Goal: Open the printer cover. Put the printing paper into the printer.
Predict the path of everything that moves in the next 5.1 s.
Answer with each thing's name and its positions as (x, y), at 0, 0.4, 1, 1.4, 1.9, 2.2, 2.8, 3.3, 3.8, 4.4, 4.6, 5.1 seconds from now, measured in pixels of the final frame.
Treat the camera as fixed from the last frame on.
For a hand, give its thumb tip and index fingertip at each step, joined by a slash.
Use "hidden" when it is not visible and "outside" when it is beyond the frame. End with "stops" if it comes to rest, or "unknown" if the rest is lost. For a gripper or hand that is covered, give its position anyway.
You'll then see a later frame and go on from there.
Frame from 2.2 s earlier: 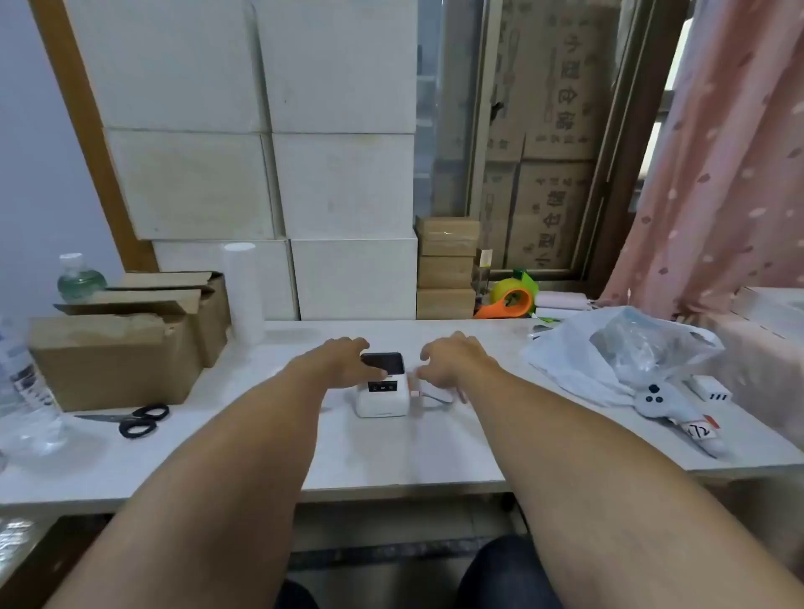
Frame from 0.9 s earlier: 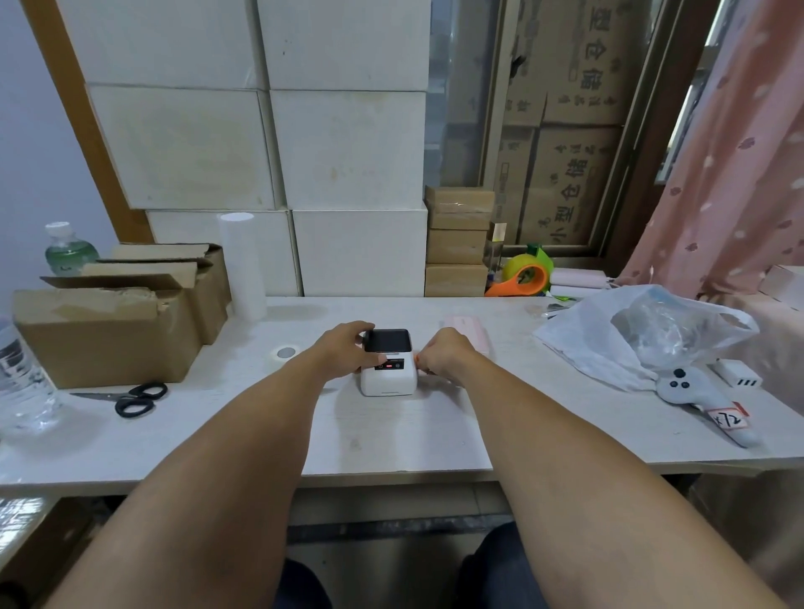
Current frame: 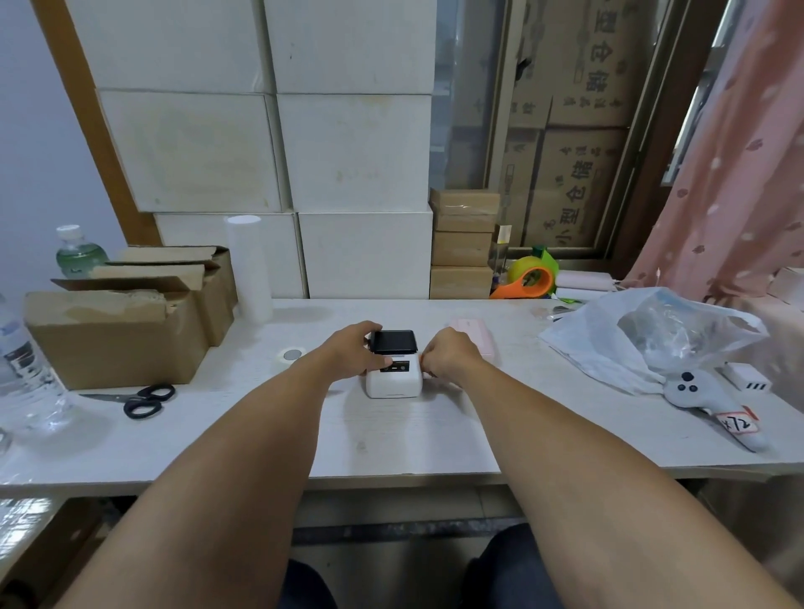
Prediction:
small white paper roll core: hidden hidden hidden hidden hidden hidden hidden hidden hidden (387, 327) (423, 309) hidden
left hand: (388, 361)/(379, 330) (378, 355)/(379, 334) (365, 353)/(375, 335) (367, 344)/(376, 333) (369, 317)/(373, 320) (369, 309)/(371, 318) (367, 299)/(369, 313) (348, 313)/(345, 321) (329, 334)/(322, 340) (343, 325)/(335, 327) (352, 311)/(343, 305) (343, 324)/(333, 326)
right hand: (428, 363)/(425, 366) (417, 347)/(410, 328) (422, 350)/(410, 336) (421, 343)/(410, 333) (421, 315)/(413, 317) (415, 307)/(409, 313) (417, 301)/(415, 319) (399, 340)/(396, 341) (405, 347)/(398, 350) (397, 333)/(394, 329) (429, 312)/(428, 313) (534, 350)/(541, 351)

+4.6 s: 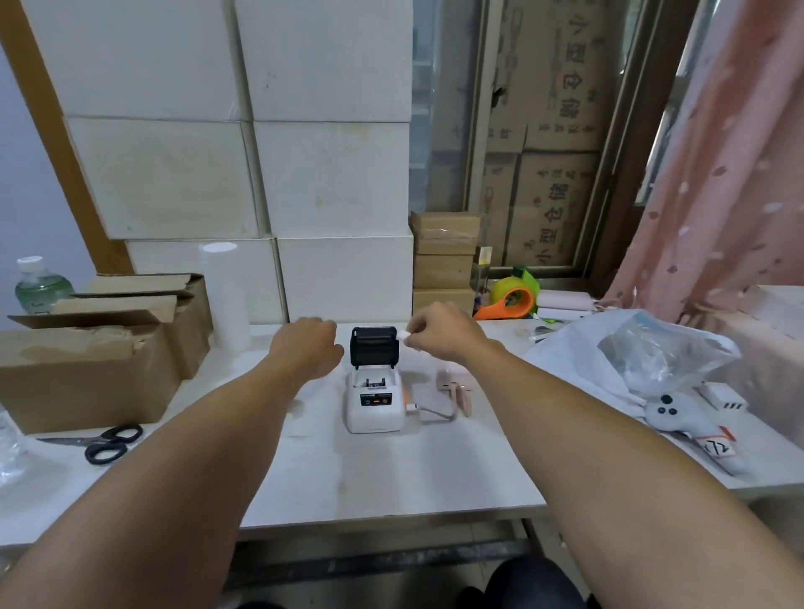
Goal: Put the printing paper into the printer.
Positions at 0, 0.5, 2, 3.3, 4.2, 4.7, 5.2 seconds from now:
white roll of label paper: hidden hidden (288, 412) (387, 323) stops
left hand: (332, 340)/(323, 333) (323, 354)/(313, 355) (292, 383)/(272, 388) (401, 311)/(379, 291) (399, 309)/(363, 289) (384, 325)/(363, 298) (354, 327)/(371, 303)
right hand: (411, 340)/(410, 340) (517, 376)/(524, 376) (466, 348)/(478, 350) (388, 310)/(394, 322) (402, 283)/(409, 313) (369, 323)/(387, 320) (384, 306)/(394, 303)

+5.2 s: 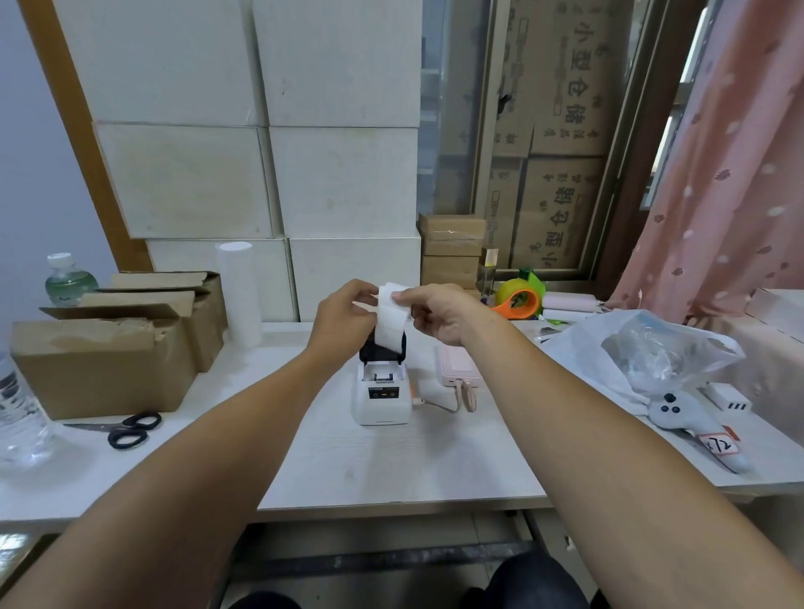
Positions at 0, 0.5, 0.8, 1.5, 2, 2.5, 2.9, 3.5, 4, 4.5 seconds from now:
white roll of label paper: (392, 308) (396, 311) (396, 311) (392, 316) (385, 317) (384, 334) (383, 330) (380, 328) (386, 348) (392, 361)
left hand: (363, 322)/(379, 299) (379, 305)/(375, 303) (379, 306)/(394, 302) (385, 314)/(376, 312) (375, 318)/(372, 318) (369, 340)/(372, 332) (376, 345)/(374, 329) (375, 337)/(370, 327) (361, 341)/(367, 346) (382, 371)/(359, 377)
right hand: (392, 302)/(402, 300) (392, 311)/(402, 303) (388, 307)/(401, 292) (389, 299)/(412, 301) (387, 319)/(402, 306) (386, 337)/(402, 323) (388, 332)/(414, 321) (382, 338)/(400, 323) (392, 352)/(417, 333) (400, 363)/(429, 345)

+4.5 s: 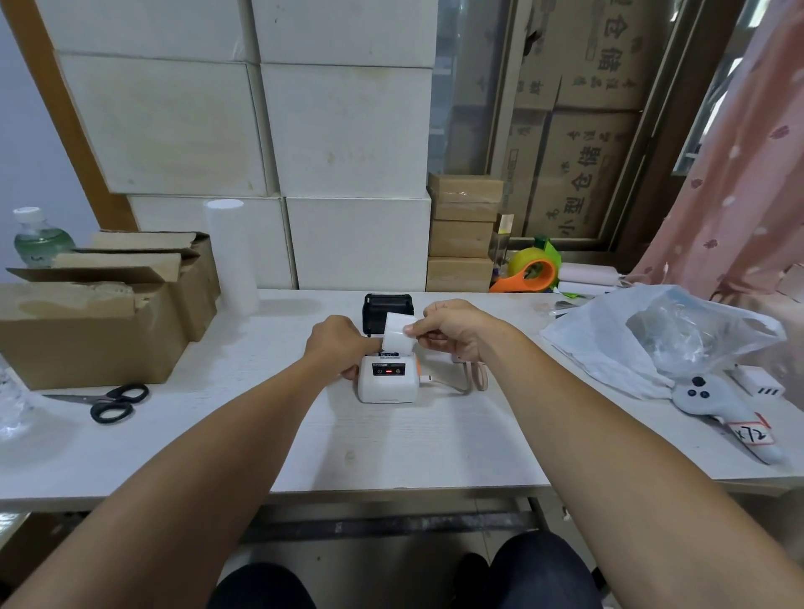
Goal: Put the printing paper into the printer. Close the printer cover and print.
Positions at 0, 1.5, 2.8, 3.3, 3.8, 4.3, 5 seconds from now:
white label printer with black cover: (388, 362) (388, 362) (402, 369) (409, 384) (401, 372) (396, 370) (396, 362)
white roll of label paper: (398, 335) (388, 350) (400, 354) hidden hidden hidden hidden
left hand: (387, 346)/(361, 351) (368, 346)/(382, 345) (377, 348)/(372, 359) (395, 347)/(396, 352) (403, 373)/(387, 355) (403, 378)/(385, 353) (398, 368)/(381, 341)
right hand: (407, 337)/(440, 319) (395, 363)/(405, 348) (401, 333)/(404, 301) (414, 341)/(404, 343) (409, 345)/(413, 334) (406, 342)/(418, 344) (426, 358)/(427, 365)

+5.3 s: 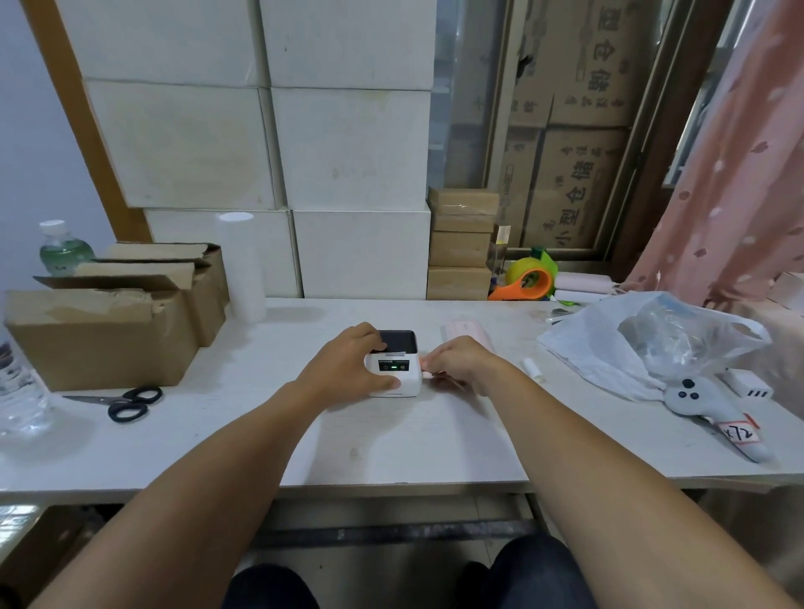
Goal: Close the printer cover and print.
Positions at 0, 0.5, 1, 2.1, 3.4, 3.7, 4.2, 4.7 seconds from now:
left hand: (398, 377)/(385, 345) (402, 379)/(383, 347) (399, 379)/(383, 345) (376, 383)/(361, 372) (377, 387)/(361, 397) stops
right hand: (430, 371)/(427, 370) (400, 365)/(415, 371) (398, 369)/(412, 370) (401, 367)/(422, 376) stops

